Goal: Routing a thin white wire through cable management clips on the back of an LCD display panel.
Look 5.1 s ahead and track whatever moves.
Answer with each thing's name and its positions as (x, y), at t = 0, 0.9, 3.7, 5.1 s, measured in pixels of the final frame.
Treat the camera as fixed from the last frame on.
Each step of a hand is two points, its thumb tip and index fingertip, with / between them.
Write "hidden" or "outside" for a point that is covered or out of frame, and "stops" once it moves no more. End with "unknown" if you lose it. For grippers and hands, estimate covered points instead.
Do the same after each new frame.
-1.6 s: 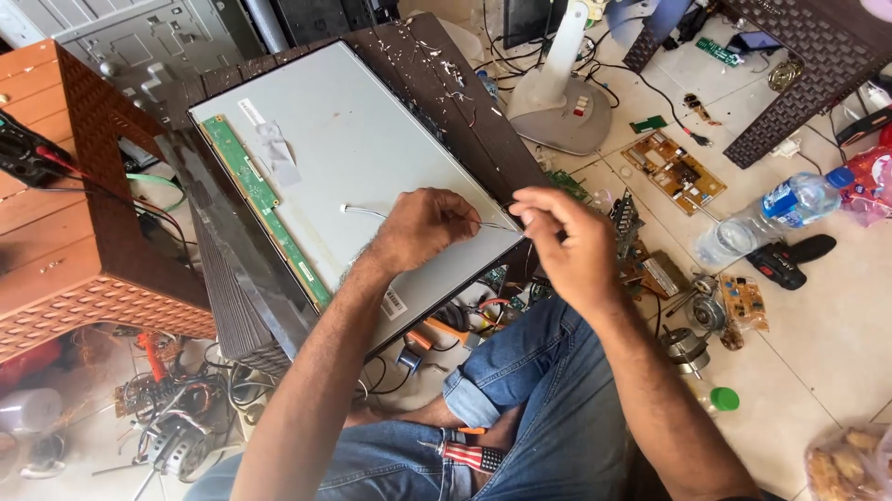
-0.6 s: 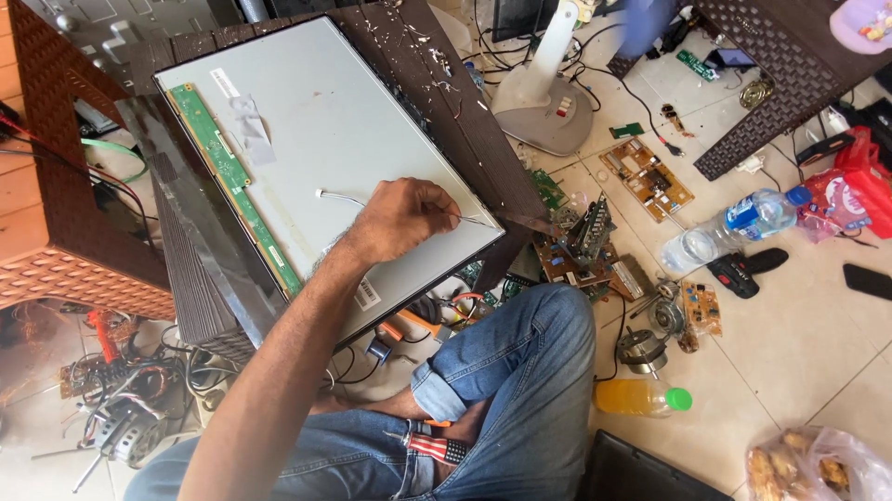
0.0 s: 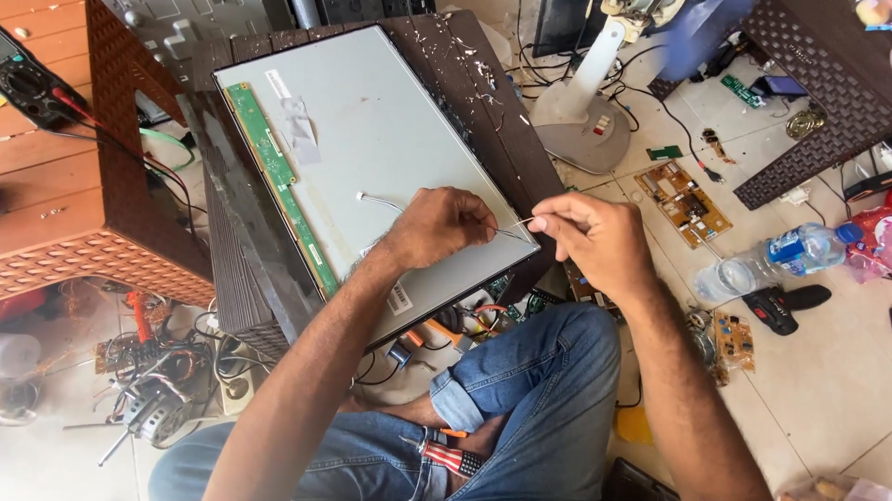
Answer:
thin white wire with connector: (432, 216) (440, 217) (449, 157) (442, 194)
thin copper wire strand: (521, 223) (511, 233) hidden (476, 183)
black smartphone: hidden hidden (303, 398) (201, 428)
left hand: (487, 239)/(491, 231) (501, 241)/(503, 234) (320, 426)/(295, 426) (236, 445)/(196, 426)
right hand: (541, 221)/(533, 215) (507, 258)/(514, 250) (521, 166)/(517, 162) (508, 185)/(508, 194)

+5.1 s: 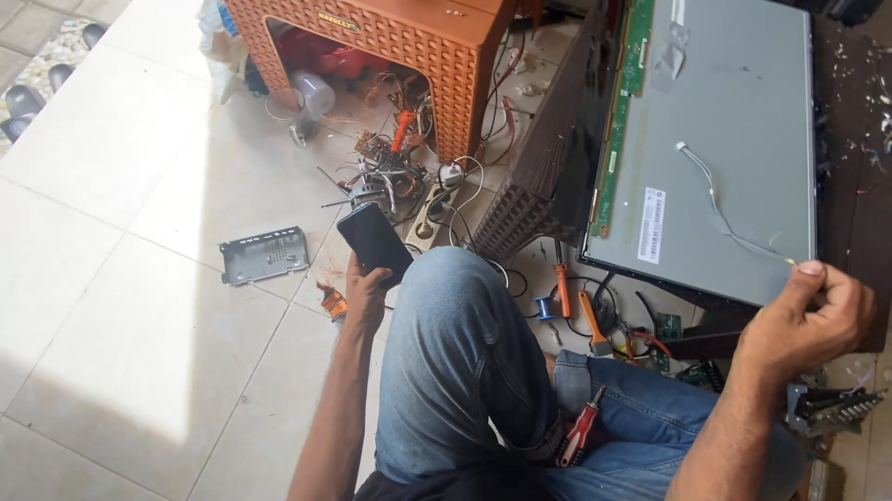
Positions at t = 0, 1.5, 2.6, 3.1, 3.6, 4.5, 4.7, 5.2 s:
thin white wire with connector: (725, 225) (736, 216) (740, 217) (738, 217) (739, 210) stops
thin copper wire strand: (775, 241) (790, 235) (793, 238) (791, 237) (791, 228) stops
black smartphone: (375, 244) (369, 258) (374, 258) (372, 258) (368, 257) (369, 263) (369, 264) (381, 275)
left hand: (385, 275)/(372, 239) (377, 281)/(372, 260) (376, 281)/(376, 259) (375, 281)/(374, 259) (376, 283)/(367, 254) (346, 278)/(362, 259) (346, 278)/(361, 264) (360, 277)/(377, 271)
right hand: (813, 268)/(803, 276) (828, 259)/(814, 268) (835, 264)/(817, 269) (832, 265)/(810, 275) (831, 259)/(817, 259) (823, 260)/(818, 255) (822, 259)/(819, 252) (829, 253)/(812, 257)

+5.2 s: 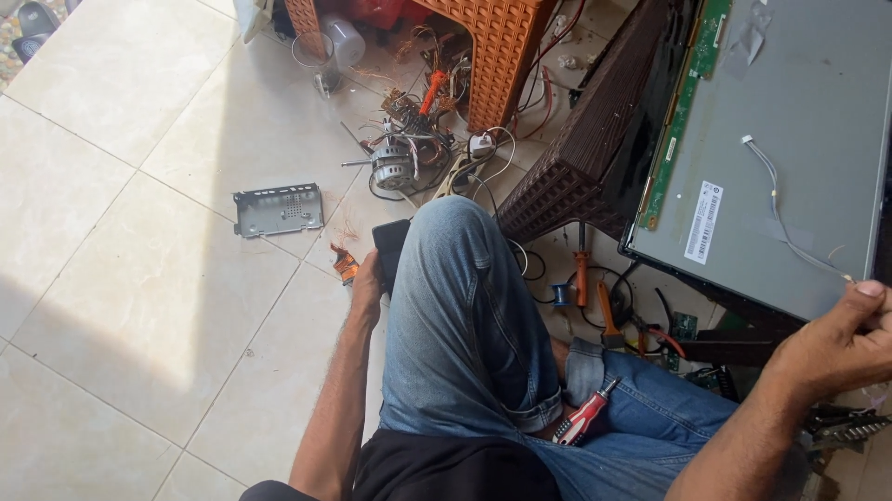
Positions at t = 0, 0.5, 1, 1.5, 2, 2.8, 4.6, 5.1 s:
thin white wire with connector: (782, 228) (771, 244) (791, 238) (797, 242) (817, 257) (786, 245) (777, 244) (777, 247)
thin copper wire strand: (836, 252) hidden hidden hidden hidden hidden (865, 400) outside
left hand: (371, 251)/(388, 247) (384, 251)/(377, 257) (383, 250)/(369, 256) (534, 232)/(557, 212) (820, 300)/(829, 301) (804, 299)/(813, 300) (799, 294)/(804, 297) (809, 317)/(796, 305)
right hand: (876, 287)/(854, 288) (865, 301)/(846, 310) (888, 307)/(863, 313) (868, 324)/(867, 326) (891, 383)/(877, 382) (755, 338)/(782, 321) unknown

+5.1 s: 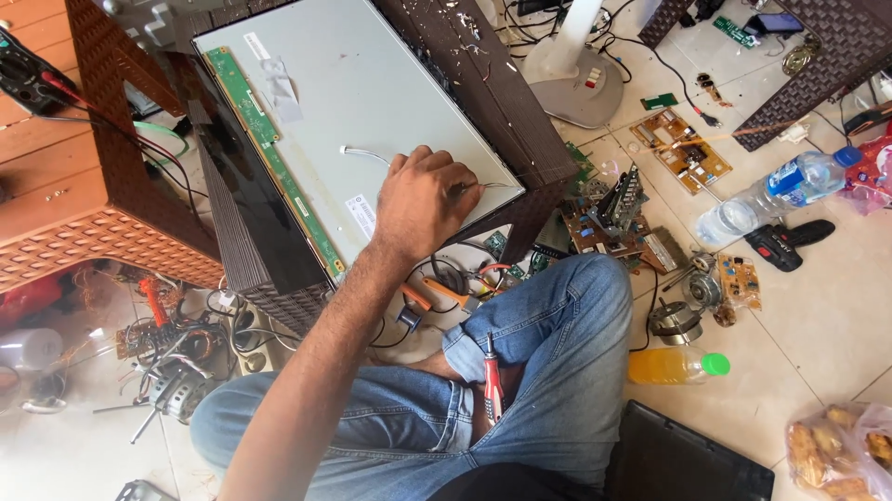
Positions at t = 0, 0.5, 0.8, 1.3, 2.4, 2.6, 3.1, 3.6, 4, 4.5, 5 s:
thin copper wire strand: (551, 184) (518, 142) (506, 154) (484, 176) hidden hidden hidden hidden hidden hidden hidden

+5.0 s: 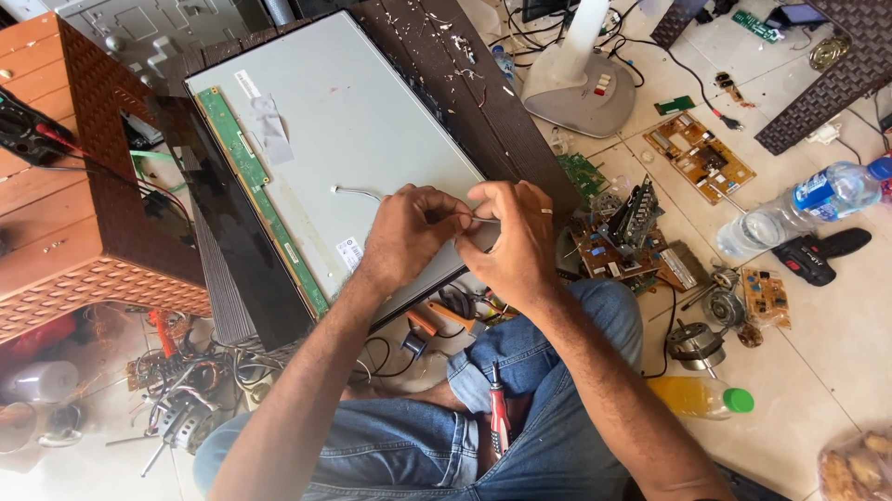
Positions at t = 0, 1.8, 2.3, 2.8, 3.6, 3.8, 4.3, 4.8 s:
thin copper wire strand: hidden (579, 308) (538, 245) (477, 222) (469, 212) (470, 214) (481, 221) (473, 211)
left hand: (461, 225)/(467, 219) (456, 225)/(457, 218) (442, 224)/(449, 219) (448, 226)/(452, 219) (455, 223)/(458, 213) stops
right hand: (463, 237)/(470, 201) outside unknown

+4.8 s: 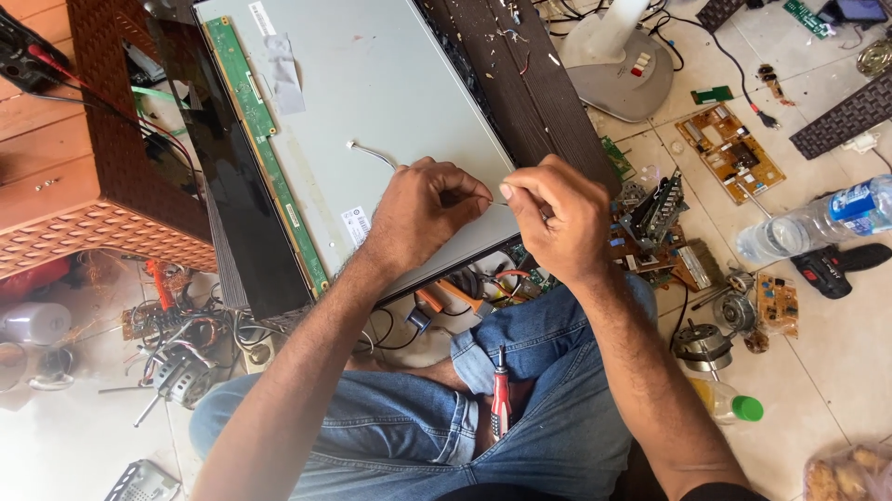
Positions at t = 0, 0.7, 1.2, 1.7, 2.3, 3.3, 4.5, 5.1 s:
thin copper wire strand: (499, 198) hidden hidden (507, 224) (503, 206) hidden hidden (503, 209)
right hand: (511, 180)/(503, 187) (490, 171)/(487, 177) (490, 173)/(489, 176) (518, 240)/(512, 234) (491, 243)/(500, 209) (498, 219)/(491, 171) (497, 222)/(497, 201) (516, 216)/(512, 216)

